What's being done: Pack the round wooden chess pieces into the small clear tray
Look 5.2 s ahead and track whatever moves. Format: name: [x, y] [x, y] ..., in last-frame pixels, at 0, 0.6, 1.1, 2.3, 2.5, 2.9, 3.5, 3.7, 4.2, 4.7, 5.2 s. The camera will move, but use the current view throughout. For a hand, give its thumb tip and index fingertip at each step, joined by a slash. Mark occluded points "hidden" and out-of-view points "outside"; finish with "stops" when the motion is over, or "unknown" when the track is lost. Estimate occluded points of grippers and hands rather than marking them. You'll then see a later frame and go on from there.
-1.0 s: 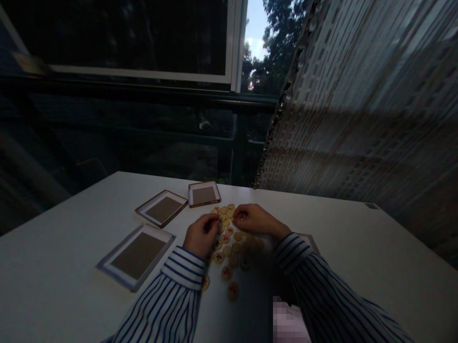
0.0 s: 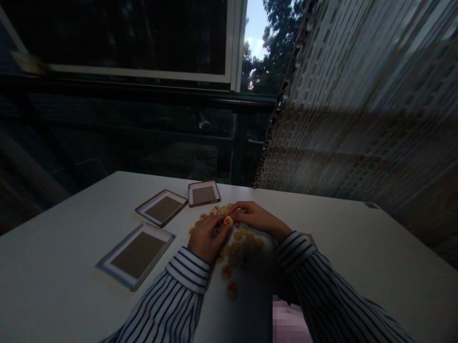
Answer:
round wooden chess piece: hidden hidden hidden [226, 248] [226, 248] [225, 249] [226, 247] [227, 238] [223, 219] [224, 221] [225, 226]
left hand: [228, 226]/[228, 217] [227, 223]/[224, 216] [226, 221]/[226, 217] [225, 250]/[230, 243] [224, 255]/[230, 245] [226, 257]/[232, 246] [227, 253]/[231, 243] [229, 242]/[232, 232] [224, 222]/[224, 217] [225, 220]/[224, 224] [223, 221]/[221, 226]
right hand: [231, 218]/[229, 216] [231, 219]/[225, 214] [230, 226]/[223, 218] [239, 227]/[239, 223] [238, 228]/[238, 223] [238, 225]/[239, 221] [240, 219]/[238, 215] [240, 216]/[238, 213] [238, 213]/[234, 210] [230, 221]/[224, 218] [228, 227]/[225, 227]

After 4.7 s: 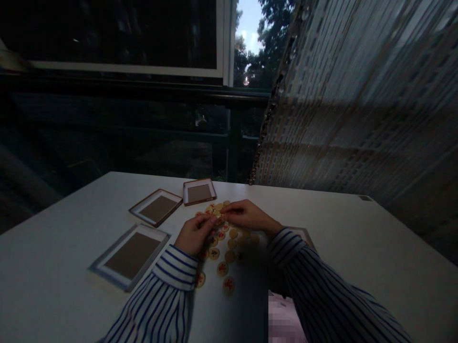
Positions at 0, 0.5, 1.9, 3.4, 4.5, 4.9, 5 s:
round wooden chess piece: [219, 218] [220, 224] [227, 234] hidden hidden hidden hidden
round wooden chess piece with black character: hidden hidden hidden [238, 217] [228, 223] stops
left hand: [220, 218]/[220, 221] [218, 218]/[217, 223] [212, 215]/[212, 219] [220, 225]/[222, 224] [229, 229]/[227, 220] stops
right hand: [225, 218]/[220, 215] [222, 224]/[220, 224] [230, 239]/[228, 241] [240, 219]/[237, 217] [232, 223]/[230, 219] stops

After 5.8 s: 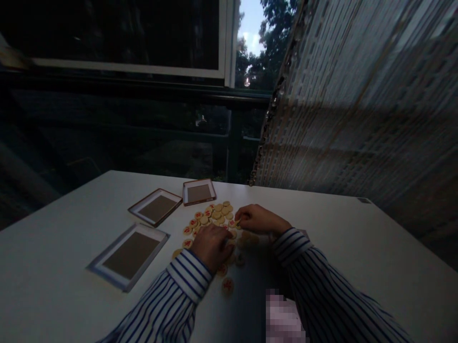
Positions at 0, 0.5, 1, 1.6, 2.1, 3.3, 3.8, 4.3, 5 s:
round wooden chess piece with red character: hidden hidden [232, 244] [229, 241] [224, 221] [226, 224] [231, 235] [231, 240] [232, 244]
left hand: [231, 245]/[232, 237] [234, 245]/[234, 241] [234, 246]/[232, 242] [232, 243]/[232, 235] [224, 219]/[221, 219] [216, 213]/[217, 222] [216, 217]/[215, 219] [218, 224]/[219, 222] [219, 226]/[220, 223]
right hand: [243, 224]/[236, 222] [244, 227]/[237, 224] [243, 227]/[238, 223] [243, 223]/[242, 225] [238, 216]/[233, 215] [229, 226]/[226, 225] [234, 241]/[231, 239] [234, 239]/[229, 241] [237, 236]/[231, 231]

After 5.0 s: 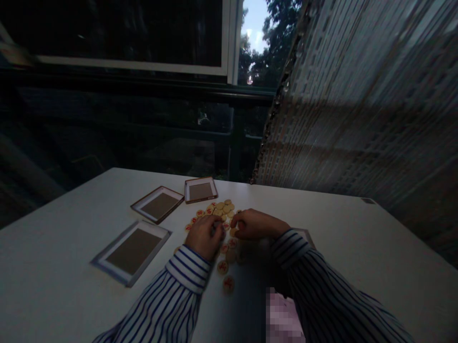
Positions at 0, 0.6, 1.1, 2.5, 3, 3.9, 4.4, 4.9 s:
round wooden chess piece with red character: [235, 230] [232, 226] [230, 220] [235, 226] [234, 231] hidden hidden hidden
left hand: [220, 224]/[222, 221] [221, 225]/[223, 221] [230, 229]/[228, 217] [208, 215]/[208, 208] [205, 214]/[205, 209] [216, 221]/[217, 215] [222, 225]/[224, 221] [226, 229]/[229, 226]
right hand: [239, 235]/[233, 229] [236, 230]/[234, 228] [234, 221]/[231, 226] [238, 227]/[234, 225] [238, 232]/[233, 230] [251, 225]/[247, 225] [251, 237]/[246, 232] [249, 234]/[248, 232]

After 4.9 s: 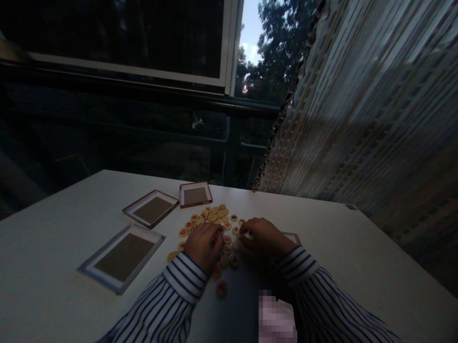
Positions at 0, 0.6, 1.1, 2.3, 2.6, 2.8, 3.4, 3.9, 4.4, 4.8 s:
round wooden chess piece with black character: [243, 234] [234, 233] [233, 231] [246, 228] [247, 229] [246, 230] hidden hidden hidden hidden
round wooden chess piece with black character: hidden hidden hidden [236, 247] [236, 247] [236, 247] [238, 246] [239, 245] [235, 234] [234, 233]
left hand: [221, 234]/[223, 230] [230, 238]/[233, 231] [230, 236]/[231, 230] [222, 234]/[225, 232] [223, 236]/[225, 234] [223, 235]/[224, 233] [220, 235]/[223, 231] [221, 236]/[224, 231] [223, 239]/[229, 230] [229, 238]/[230, 229]
right hand: [243, 238]/[242, 236] [238, 234]/[237, 235] [238, 233]/[235, 231] [245, 231]/[247, 227] [246, 231]/[249, 228] [246, 231]/[250, 230] [242, 246]/[236, 237] [242, 254]/[236, 247] [239, 238]/[236, 235] [238, 235]/[236, 233]

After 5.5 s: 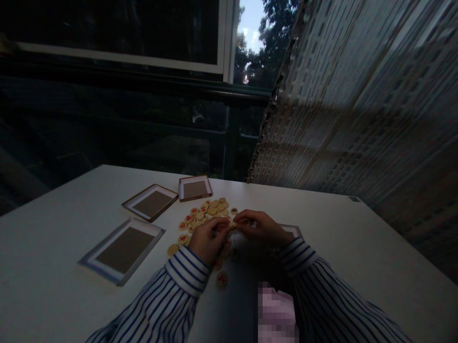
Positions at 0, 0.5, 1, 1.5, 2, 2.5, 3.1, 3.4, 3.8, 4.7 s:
round wooden chess piece with black character: [233, 224] [237, 225] [238, 233] [239, 235] stops
round wooden chess piece with black character: hidden hidden hidden hidden hidden [247, 233] [237, 224] [235, 227] [234, 224] [247, 227]
left hand: [229, 228]/[229, 222] [212, 213]/[210, 210] [211, 213]/[210, 210] [214, 216]/[212, 213] [216, 218]/[215, 215] [221, 224]/[222, 221] [230, 233]/[232, 225] [232, 232]/[233, 225] [233, 229]/[232, 223] [219, 217]/[215, 212]
right hand: [238, 227]/[234, 223] [241, 223]/[233, 220] [241, 238]/[233, 233] [241, 239]/[238, 232] [245, 239]/[244, 230] [250, 236]/[248, 231] [240, 227]/[240, 225] [238, 229]/[238, 227] [238, 231]/[233, 223] [251, 234]/[247, 226]

